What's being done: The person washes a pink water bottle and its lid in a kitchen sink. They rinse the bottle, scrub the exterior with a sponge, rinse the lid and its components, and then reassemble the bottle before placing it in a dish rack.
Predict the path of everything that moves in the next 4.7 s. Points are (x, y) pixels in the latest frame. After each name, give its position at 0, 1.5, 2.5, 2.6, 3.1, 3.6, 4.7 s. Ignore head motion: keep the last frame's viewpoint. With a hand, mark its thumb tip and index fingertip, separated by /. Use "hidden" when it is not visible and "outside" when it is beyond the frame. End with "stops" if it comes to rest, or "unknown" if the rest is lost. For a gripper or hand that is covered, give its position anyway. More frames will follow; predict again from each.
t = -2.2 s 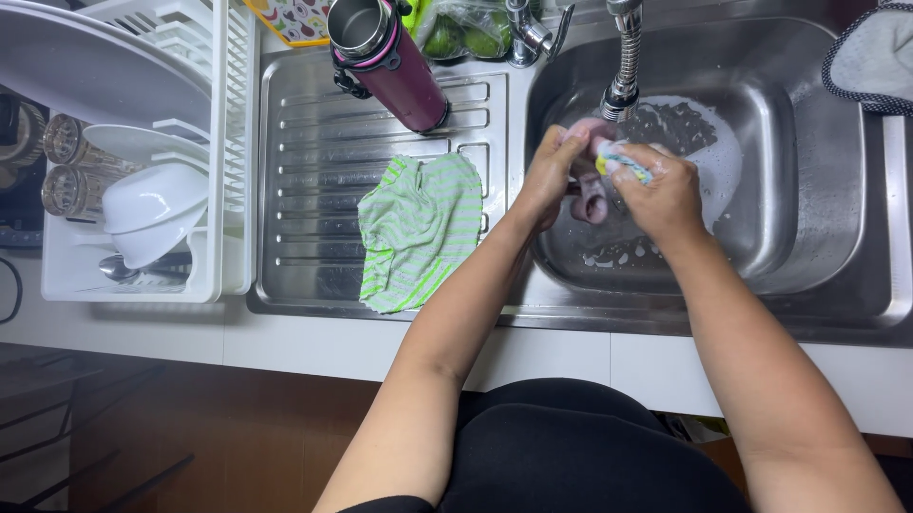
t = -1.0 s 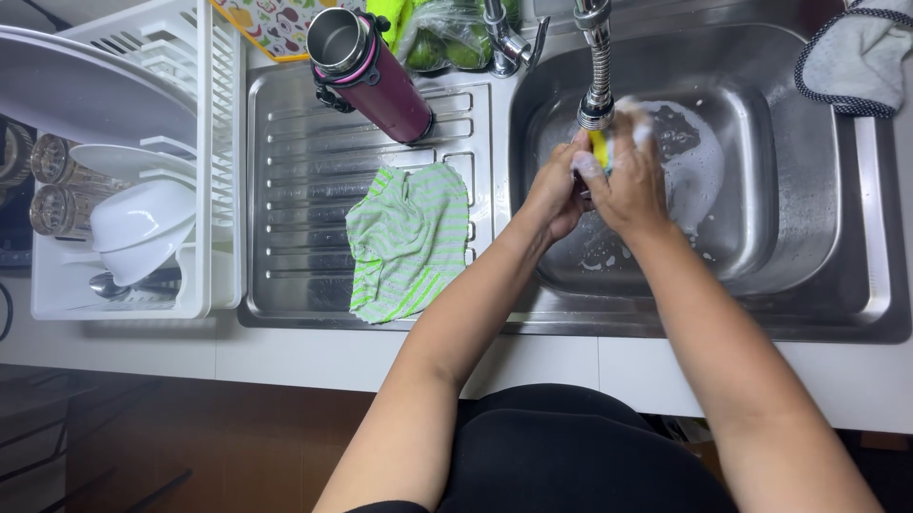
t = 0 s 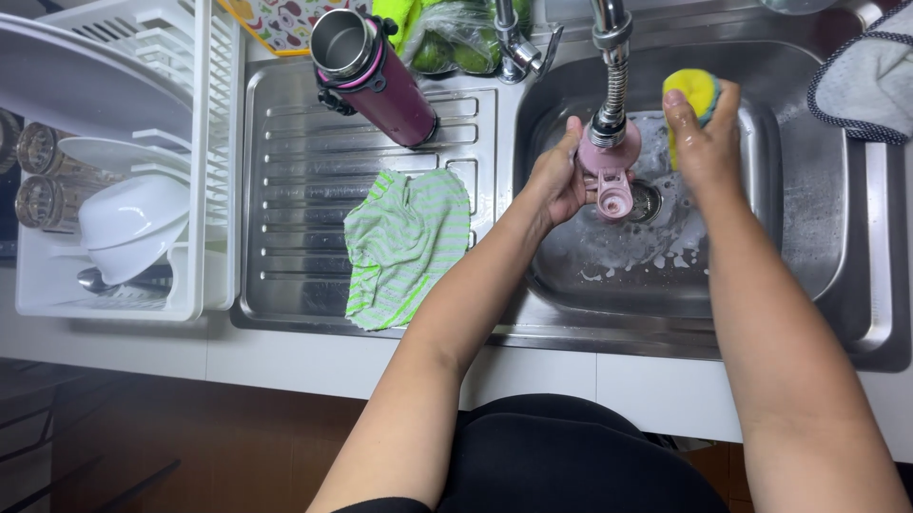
pink bottle lid: (609, 167) (578, 168) (591, 165) (588, 152) (647, 130) (651, 144) (674, 140)
yellow and blue sponge: (689, 103) outside stops
left hand: (573, 116)/(617, 134) (557, 148)/(578, 156) (575, 161)/(587, 161) (574, 149)/(585, 146) (584, 150)/(602, 153) (602, 170)/(605, 142) (622, 163)/(621, 144)
right hand: (669, 110)/(689, 95) (574, 125)/(572, 124) (596, 136)/(600, 124) (600, 128)/(600, 122) (650, 128)/(647, 117) (670, 133)/(650, 137) (687, 160)/(685, 125)

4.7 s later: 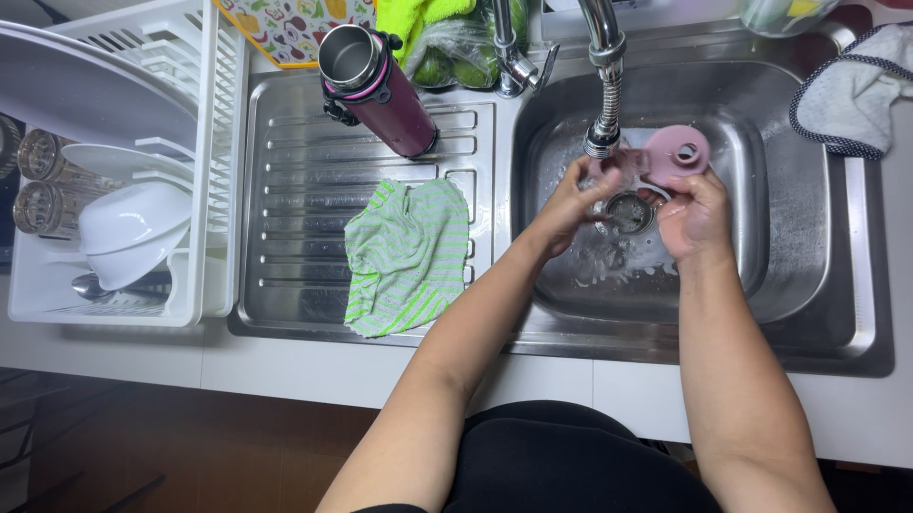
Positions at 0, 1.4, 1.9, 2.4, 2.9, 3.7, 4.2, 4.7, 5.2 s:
pink bottle lid: (665, 157) (573, 134) (575, 145) (583, 140) (614, 143) (628, 142) (617, 131) (591, 143) (597, 139)
purple dish brush: hidden (682, 69) (597, 167) (589, 169) (632, 175) (608, 195) (600, 179) (650, 168) (657, 174)
left hand: (615, 179)/(614, 160) (544, 121)/(589, 138) (550, 132)/(581, 144) (564, 139)/(589, 159) (586, 154)/(600, 156) (597, 161)/(612, 166) (582, 159)/(596, 150) (584, 159)/(582, 145) (592, 167)/(584, 128)
right hand: (678, 176)/(674, 142) (695, 71)/(709, 42) (588, 170)/(604, 158) (573, 176)/(582, 160) (607, 173)/(629, 153) (610, 188)/(633, 169) (597, 184)/(614, 159) (631, 169)/(653, 156) (649, 177)/(673, 156)

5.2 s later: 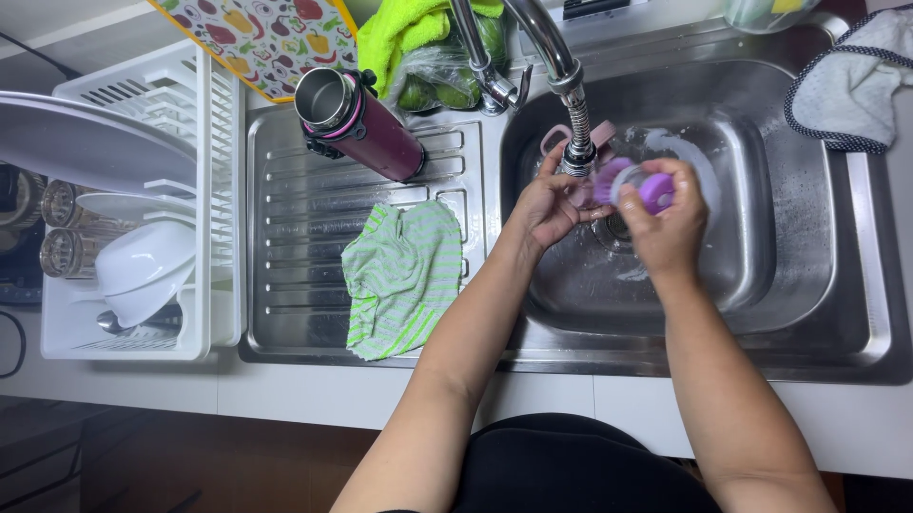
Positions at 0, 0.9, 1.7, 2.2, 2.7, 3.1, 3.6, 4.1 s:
pink bottle lid: (581, 151) (572, 146) (554, 136) (566, 145) (575, 134) (572, 162) (550, 150) (556, 155)
purple dish brush: (635, 187) (598, 219) (586, 200) (596, 186) (610, 184) (639, 198) (577, 209) (600, 184)
left hand: (576, 179)/(568, 140) (565, 189)/(565, 125) (560, 166)/(553, 123) (567, 169)/(566, 142) (578, 167)/(581, 143) (574, 159)/(581, 155) (558, 153)/(566, 153) (568, 158)/(581, 157)
right hand: (627, 189)/(649, 168) (596, 213)/(606, 187) (583, 208)/(596, 184) (586, 197)/(601, 171) (597, 192)/(614, 166) (627, 205)/(642, 185) (571, 216)/(581, 191) (584, 193)/(600, 166)

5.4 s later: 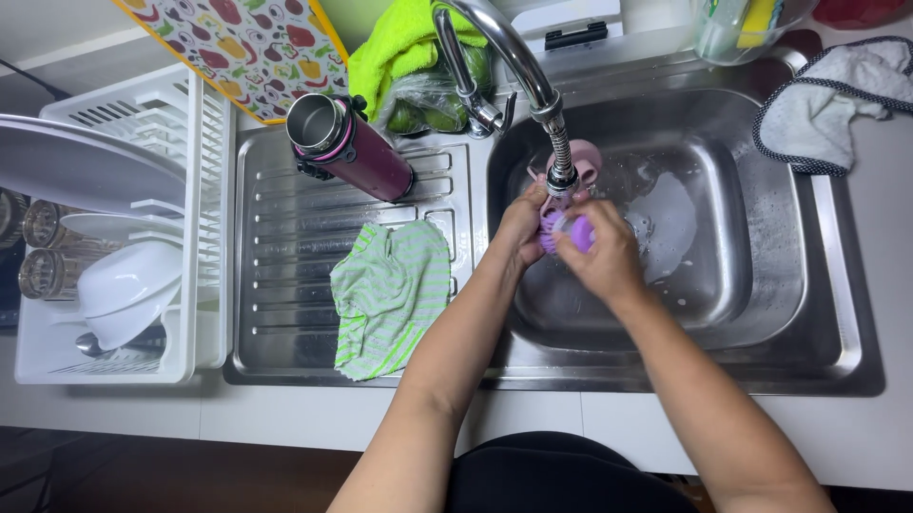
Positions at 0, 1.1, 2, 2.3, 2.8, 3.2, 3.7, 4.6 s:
pink bottle lid: (575, 168) (563, 187) (546, 235) (567, 220) (580, 209) (573, 204) (591, 183) (559, 197)
purple dish brush: (566, 232) (646, 175) (544, 183) (597, 156) (643, 188) (619, 179) (643, 117) (652, 13)
left hand: (547, 180)/(565, 177) (532, 184)/(565, 191) (533, 213)/(554, 224) (551, 195)/(571, 205) (564, 196)/(575, 202) (572, 199)/(572, 203) (592, 192)/(583, 198) (554, 212)/(549, 203)
right hand: (566, 225)/(580, 203) (632, 179)/(662, 156) (521, 190)/(546, 161) (582, 165)/(600, 144) (631, 190)/(651, 173) (599, 183)/(621, 164) (646, 136)/(658, 101) (582, 163)/(568, 166)

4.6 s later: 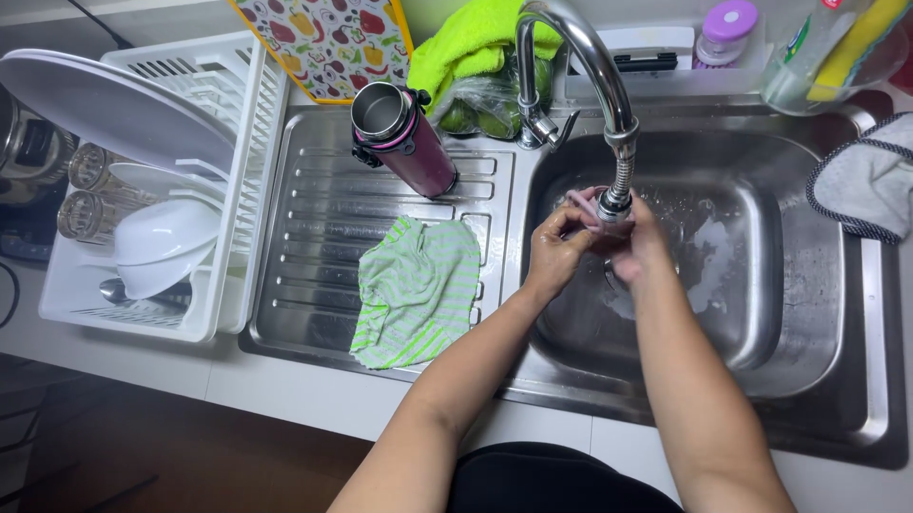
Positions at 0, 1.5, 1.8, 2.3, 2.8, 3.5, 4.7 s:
pink bottle lid: (602, 219) (619, 238) (609, 247) (609, 246) (608, 238) (610, 222) (652, 199)
left hand: (596, 233)/(593, 224) (588, 223)/(587, 213) (572, 239)/(574, 238) (573, 246)/(569, 237) (572, 248)/(569, 231) (588, 214)/(599, 218) (637, 162)/(643, 178)
right hand: (631, 190)/(615, 190) (663, 213)/(635, 210) (651, 212)/(618, 221) (641, 213)/(623, 222) (650, 210)/(627, 215) (622, 205)/(629, 197) (652, 217)/(680, 183)

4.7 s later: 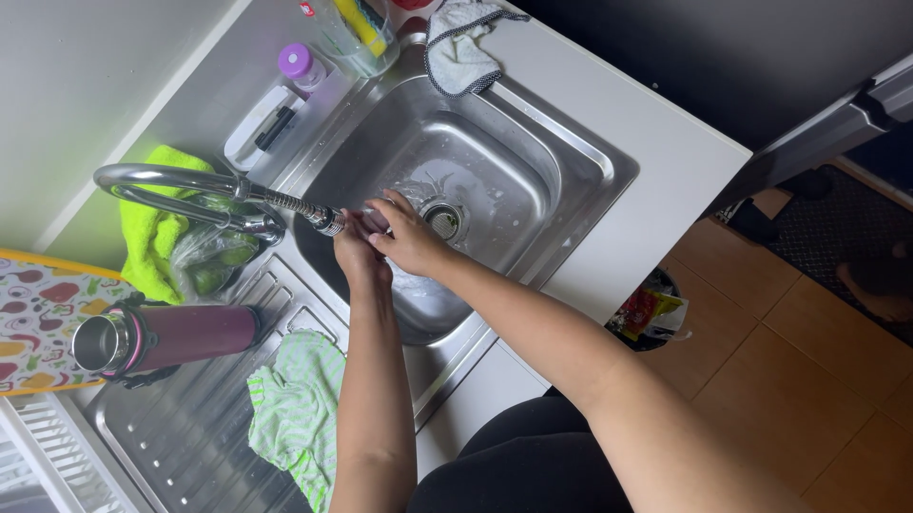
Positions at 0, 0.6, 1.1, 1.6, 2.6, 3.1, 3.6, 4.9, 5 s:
pink bottle lid: (371, 224) (377, 231) (384, 239) (369, 229) (379, 231) (405, 260) (362, 254) (367, 269) (368, 275)
chrome faucet handle: (265, 221) (265, 221) (265, 221) (265, 221) (265, 221) (265, 221) (265, 221) (281, 237) (284, 237)
left hand: (342, 213)/(357, 217) (346, 201)/(361, 214) (344, 206)/(360, 221) (353, 218)/(368, 216) (349, 226)/(363, 217) (347, 223)/(366, 217) (318, 237)/(352, 227) (273, 237)/(274, 234) (277, 240)/(277, 236)
right hand: (376, 236)/(366, 203) (397, 246)/(372, 219) (404, 246)/(383, 213) (369, 230)/(389, 200) (357, 212)/(357, 215) (362, 218)/(367, 234) (337, 250)/(341, 239) stops

